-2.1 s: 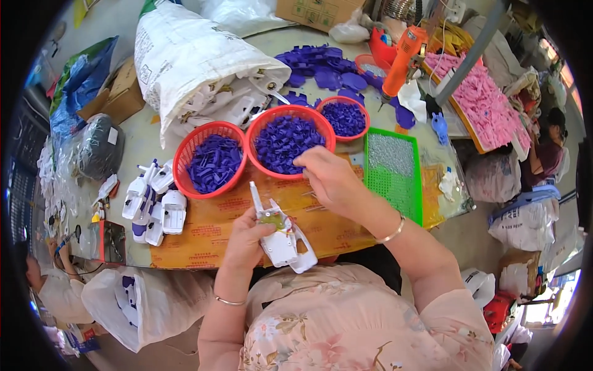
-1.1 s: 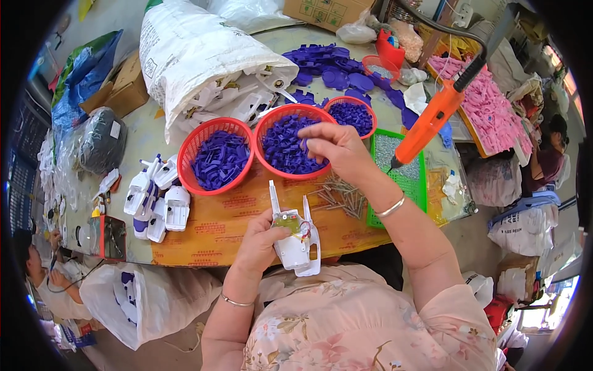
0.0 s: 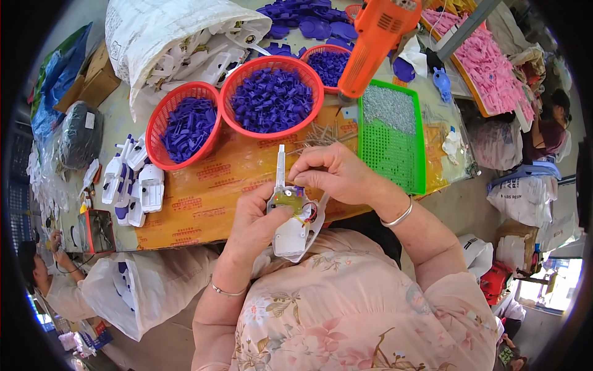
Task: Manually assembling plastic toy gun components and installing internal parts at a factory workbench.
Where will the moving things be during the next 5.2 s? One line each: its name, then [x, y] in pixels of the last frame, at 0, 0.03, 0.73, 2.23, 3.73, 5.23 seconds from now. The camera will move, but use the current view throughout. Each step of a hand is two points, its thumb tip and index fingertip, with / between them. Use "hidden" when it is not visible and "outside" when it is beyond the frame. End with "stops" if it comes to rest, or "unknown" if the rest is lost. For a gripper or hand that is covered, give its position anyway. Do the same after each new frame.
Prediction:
white plastic toy gun shell: [292, 219] [292, 219] [262, 201] [290, 194] [290, 198] [324, 176]
small purple plastic tab: [298, 191] [299, 191] [246, 161] hidden [273, 177] [320, 149]
left hand: [292, 212]/[300, 190] [292, 212]/[299, 189] [248, 192]/[257, 170] [289, 200]/[285, 177] [287, 200]/[278, 171] [199, 139]/[200, 131]
right hand: [299, 182]/[294, 183] [299, 182]/[293, 182] [320, 198]/[311, 170] [300, 211]/[296, 166] [297, 223]/[308, 176] [321, 201]/[336, 154]

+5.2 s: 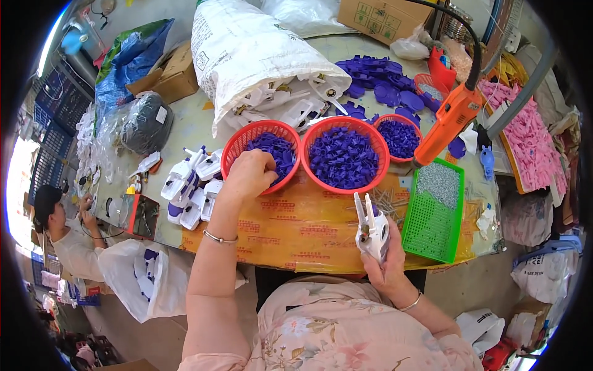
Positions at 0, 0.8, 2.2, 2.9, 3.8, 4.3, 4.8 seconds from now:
white plastic toy gun shell: [373, 234] [365, 229] [356, 231] [353, 231] [355, 230] [358, 228] [363, 233]
small purple plastic tab: [375, 211] [363, 205] [349, 207] [346, 207] [349, 205] [351, 204] [356, 207]
purple plastic trigger: hidden [321, 247] [338, 245] [338, 244] [343, 243] [340, 231] [344, 237]
left hand: [270, 174]/[272, 167] [310, 248]/[324, 241] [333, 244]/[337, 232] [333, 243]/[332, 231] [336, 238]/[337, 232] [339, 236]/[336, 231] [343, 243]/[335, 230]
right hand: [365, 254]/[388, 217] [359, 252]/[381, 215] [349, 257]/[377, 215] [346, 257]/[375, 215] [347, 256]/[376, 215] [349, 255]/[378, 214] [351, 257]/[382, 215]

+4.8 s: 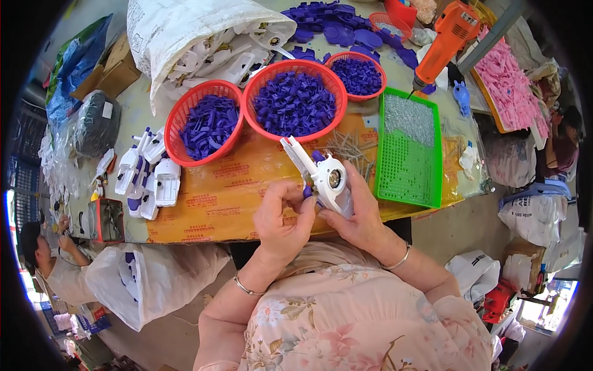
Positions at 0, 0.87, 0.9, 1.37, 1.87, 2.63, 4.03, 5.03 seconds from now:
white plastic toy gun shell: [330, 184] [325, 184] [325, 185] [322, 187] [321, 186] [318, 183] [312, 194] [307, 197]
small purple plastic tab: [318, 156] [312, 160] [312, 160] [309, 164] [308, 162] [305, 159] [293, 173] [292, 178]
purple plastic trigger: [308, 191] [311, 201] [311, 201] [310, 206] [308, 203] [299, 191] [297, 205] hidden
left hand: [309, 198]/[296, 185] [308, 190]/[306, 169] [307, 190]/[306, 170] [304, 192]/[304, 175] [306, 194]/[303, 174] [303, 199]/[301, 176] [307, 215]/[304, 169] [311, 210]/[305, 176]
right hand: [323, 213]/[348, 161] [320, 216]/[343, 163] [320, 216]/[343, 163] [319, 218]/[342, 165] [319, 217]/[341, 164] [322, 214]/[337, 163] [321, 220]/[332, 175] [321, 218]/[328, 180]

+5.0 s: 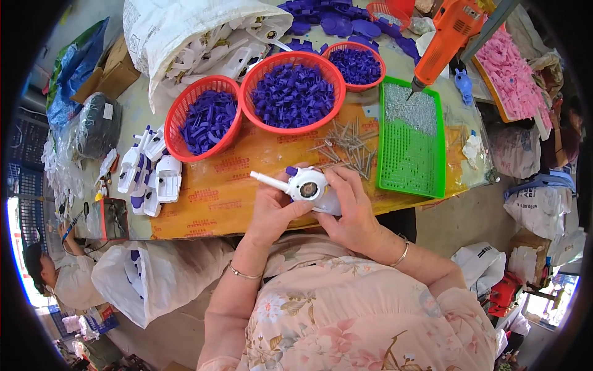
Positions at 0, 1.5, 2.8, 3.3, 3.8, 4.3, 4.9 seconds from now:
white plastic toy gun shell: [308, 189] [299, 190] [300, 190] [300, 191] [300, 191] [291, 190] [289, 190]
small purple plastic tab: [292, 171] [271, 187] [281, 186] [286, 186] [268, 184] [269, 188] [265, 191]
left hand: [312, 202]/[306, 168] [291, 204]/[294, 170] [301, 193]/[299, 170] [307, 196]/[306, 172] [283, 185]/[295, 174] [287, 193]/[288, 176] [287, 198]/[286, 175]
right hand: [322, 210]/[328, 172] [323, 203]/[322, 186] [317, 193]/[320, 186] [323, 196]/[311, 183] [317, 215]/[315, 182] [310, 211]/[306, 194] [312, 214]/[303, 198]

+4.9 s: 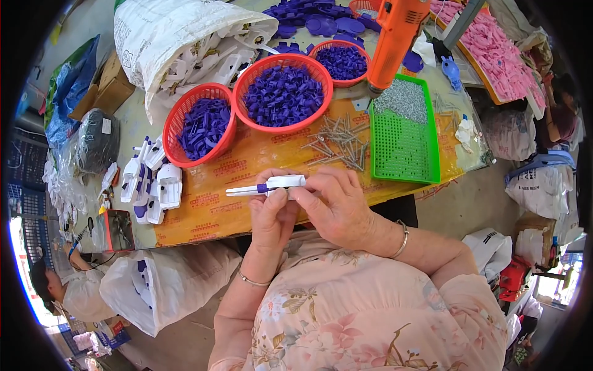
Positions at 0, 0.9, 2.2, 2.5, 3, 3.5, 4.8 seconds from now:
white plastic toy gun shell: [285, 185] [290, 188] [293, 188] [295, 186] [292, 202] [285, 197] [294, 191]
small purple plastic tab: [262, 188] [269, 193] [264, 186] [267, 180] [264, 180] [253, 173] [294, 174]
left hand: [284, 193]/[282, 172] [292, 202]/[289, 174] [275, 190]/[286, 176] [274, 186]/[290, 169] [283, 192]/[282, 183] [268, 184]/[275, 176] [318, 200]/[291, 169]
right hand: [311, 208]/[299, 192] [311, 207]/[311, 195] [314, 202]/[315, 176] [318, 194]/[320, 174] [312, 211]/[306, 186] [311, 215]/[310, 187] [322, 192]/[309, 179]

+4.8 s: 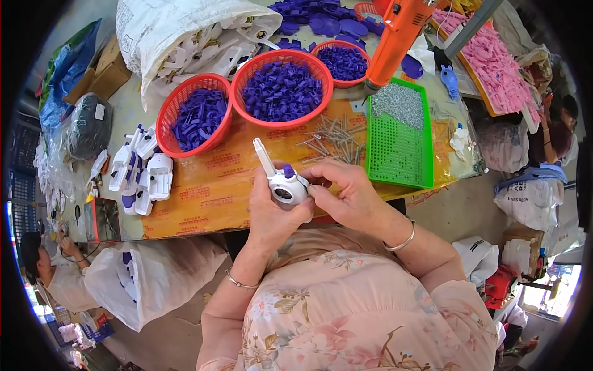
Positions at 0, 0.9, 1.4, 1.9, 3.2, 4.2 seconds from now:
white plastic toy gun shell: [287, 188] [291, 192] [291, 190] [288, 189] [283, 193] [283, 170]
small purple plastic tab: [288, 171] [298, 179] [299, 175] [281, 167] [263, 162] [265, 139]
left hand: [311, 198]/[285, 166] [310, 198]/[287, 169] [309, 196]/[288, 166] [313, 198]/[286, 170] [280, 180]/[268, 166] [276, 180]/[277, 170]
right hand: [316, 191]/[303, 177] [318, 197]/[306, 176] [314, 191]/[305, 172] [316, 191]/[308, 175] [309, 197]/[301, 174] [309, 180]/[305, 191]

